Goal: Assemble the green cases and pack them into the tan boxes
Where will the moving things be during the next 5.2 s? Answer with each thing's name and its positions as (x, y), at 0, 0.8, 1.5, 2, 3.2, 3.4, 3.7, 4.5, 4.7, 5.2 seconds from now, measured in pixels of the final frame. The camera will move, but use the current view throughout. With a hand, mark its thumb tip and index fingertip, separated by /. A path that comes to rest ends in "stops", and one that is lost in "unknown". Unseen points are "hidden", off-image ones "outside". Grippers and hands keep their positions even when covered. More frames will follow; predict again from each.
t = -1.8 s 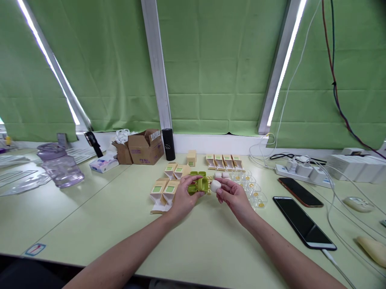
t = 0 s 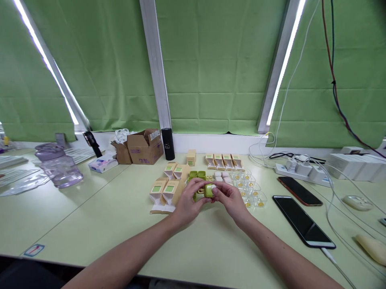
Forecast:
green plastic case base: (208, 192) (208, 183) (205, 186) (204, 185) (205, 187) (205, 187) (205, 187) (205, 187) (205, 187) (211, 184)
white rounded insert: (213, 189) (209, 188) (208, 191) (207, 190) (208, 190) (207, 190) (207, 189) (208, 189) (209, 188) (215, 181)
left hand: (210, 198)/(211, 183) (207, 189)/(208, 177) (208, 190)/(211, 181) (210, 190)/(208, 180) (213, 192)/(212, 180) (213, 192)/(211, 181) (212, 192)/(211, 181) (212, 191)/(210, 180) (213, 192)/(211, 179) (195, 177)/(195, 180)
right hand: (212, 189)/(209, 183) (211, 195)/(211, 182) (211, 194)/(205, 184) (211, 194)/(204, 183) (213, 195)/(205, 183) (212, 194)/(205, 183) (212, 194)/(204, 184) (212, 195)/(205, 182) (215, 195)/(209, 180) (214, 187)/(215, 177)

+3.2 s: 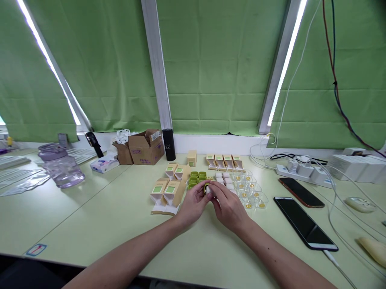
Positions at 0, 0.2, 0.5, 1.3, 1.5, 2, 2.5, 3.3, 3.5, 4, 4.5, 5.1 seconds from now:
green plastic case base: (206, 188) (206, 188) (206, 188) (206, 188) (206, 188) (212, 184) (215, 186) (211, 181) (207, 183) (203, 180) stops
white rounded insert: (209, 191) (208, 191) (208, 190) (209, 190) (210, 189) (216, 181) (217, 181) (218, 180) (213, 182) (203, 172) stops
clear plastic cover with yellow sticker: hidden hidden hidden hidden hidden hidden hidden hidden (241, 205) (246, 202) (237, 189) (217, 185)
left hand: (214, 193)/(213, 181) (214, 193)/(212, 181) (213, 193)/(212, 182) (213, 192)/(211, 180) (214, 193)/(212, 180) (197, 177)/(196, 181) (206, 174)/(208, 177) (216, 185)/(213, 182) (211, 178)/(210, 185) (199, 171)/(201, 177) stops
right hand: (214, 195)/(206, 184) (213, 195)/(206, 184) (213, 195)/(205, 185) (213, 196)/(206, 183) (216, 195)/(210, 180) (215, 187)/(216, 178) (223, 178)/(218, 186) (225, 178)/(219, 189) (230, 173)/(228, 181) (254, 200)/(248, 196) (241, 190)/(241, 192) (223, 180)/(220, 178)

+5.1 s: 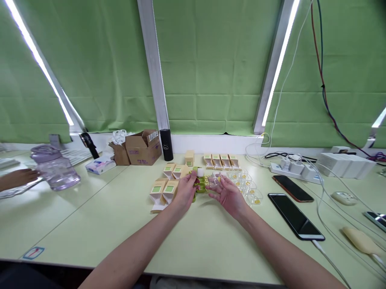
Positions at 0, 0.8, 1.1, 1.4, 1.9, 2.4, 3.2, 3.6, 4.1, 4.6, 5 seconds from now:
green plastic case base: (200, 180) (201, 182) (201, 182) (203, 183) (206, 182) (207, 183) (211, 181) (212, 181) (213, 180) (212, 181) (210, 184)
white rounded insert: (201, 172) (203, 176) (204, 177) (207, 180) (210, 184) hidden hidden hidden hidden hidden hidden
clear plastic cover with yellow sticker: (214, 184) (210, 185) (210, 184) (210, 183) (211, 186) (208, 189) (213, 184) (213, 184) (215, 184) (216, 182) (213, 184)
left hand: (197, 171)/(198, 177) (200, 173)/(203, 180) (202, 174)/(204, 181) (206, 177)/(205, 183) (210, 180)/(209, 183) (209, 180)/(209, 181) (212, 185)/(208, 175) (213, 189)/(209, 177) (214, 191)/(209, 176) (212, 188)/(208, 176) (212, 192)/(209, 175)
right hand: (220, 179)/(217, 177) (216, 183)/(214, 179) (223, 180)/(215, 177) (224, 179)/(215, 177) (216, 184)/(215, 179) (211, 190)/(212, 178) (215, 186)/(217, 174) (216, 184)/(216, 176) (220, 181)/(216, 174) (220, 181)/(219, 173) (211, 191)/(219, 173)

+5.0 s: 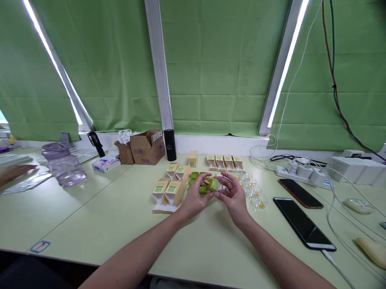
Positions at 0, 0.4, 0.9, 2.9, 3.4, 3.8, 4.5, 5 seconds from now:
green plastic case base: (213, 185) (213, 185) (214, 192) (216, 202) stops
clear plastic cover with yellow sticker: (217, 185) (216, 186) (215, 196) (214, 208) stops
small tan box with green label: (212, 161) (212, 161) (212, 161) (210, 158) (208, 145) (221, 166) (217, 180) (216, 187)
left hand: (215, 193)/(212, 176) (215, 193)/(213, 179) (215, 202)/(216, 187) (210, 164)/(212, 159) (199, 177)/(209, 164) (199, 206)/(215, 197) (209, 184)/(209, 165) (205, 179)/(210, 173)
right hand: (214, 192)/(222, 174) (214, 192)/(221, 175) (229, 180)/(231, 174) (230, 178)/(231, 175) (226, 174)/(225, 172) (225, 173)/(224, 170) (222, 185)/(219, 170) (228, 187)/(231, 172)

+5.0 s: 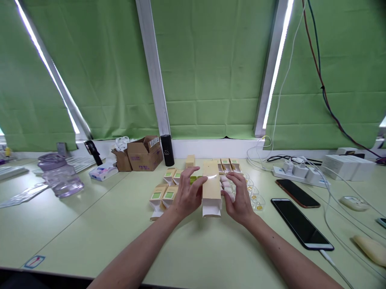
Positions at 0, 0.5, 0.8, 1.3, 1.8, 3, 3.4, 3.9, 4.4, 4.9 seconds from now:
small tan box with green label: (212, 191) (208, 190) (208, 182) (205, 173) (211, 178) (211, 181) (211, 181) (212, 181) (214, 182) (217, 182)
left hand: (202, 184)/(207, 178) (205, 190)/(204, 175) (203, 188)/(202, 172) (202, 181)/(198, 168) (207, 182)/(203, 176) (209, 188)/(208, 178) (208, 188)/(209, 179) (210, 189)/(210, 180) (212, 191)/(212, 180) (222, 209)/(214, 176)
right hand: (225, 190)/(227, 176) (224, 193)/(224, 179) (224, 193)/(223, 179) (222, 194)/(221, 179) (221, 195)/(214, 182) (220, 193)/(217, 180) (218, 194)/(215, 182) (219, 192)/(216, 181) (219, 191)/(218, 181) (221, 187)/(221, 178)

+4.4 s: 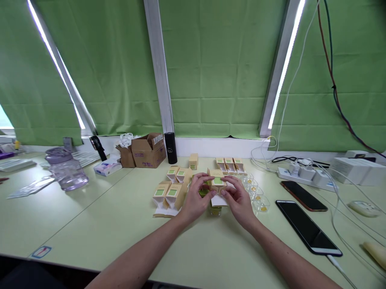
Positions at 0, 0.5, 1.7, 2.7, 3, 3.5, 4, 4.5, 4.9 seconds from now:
left hand: (216, 190)/(215, 179) (225, 208)/(218, 175) (214, 188)/(210, 176) (217, 191)/(211, 179) stops

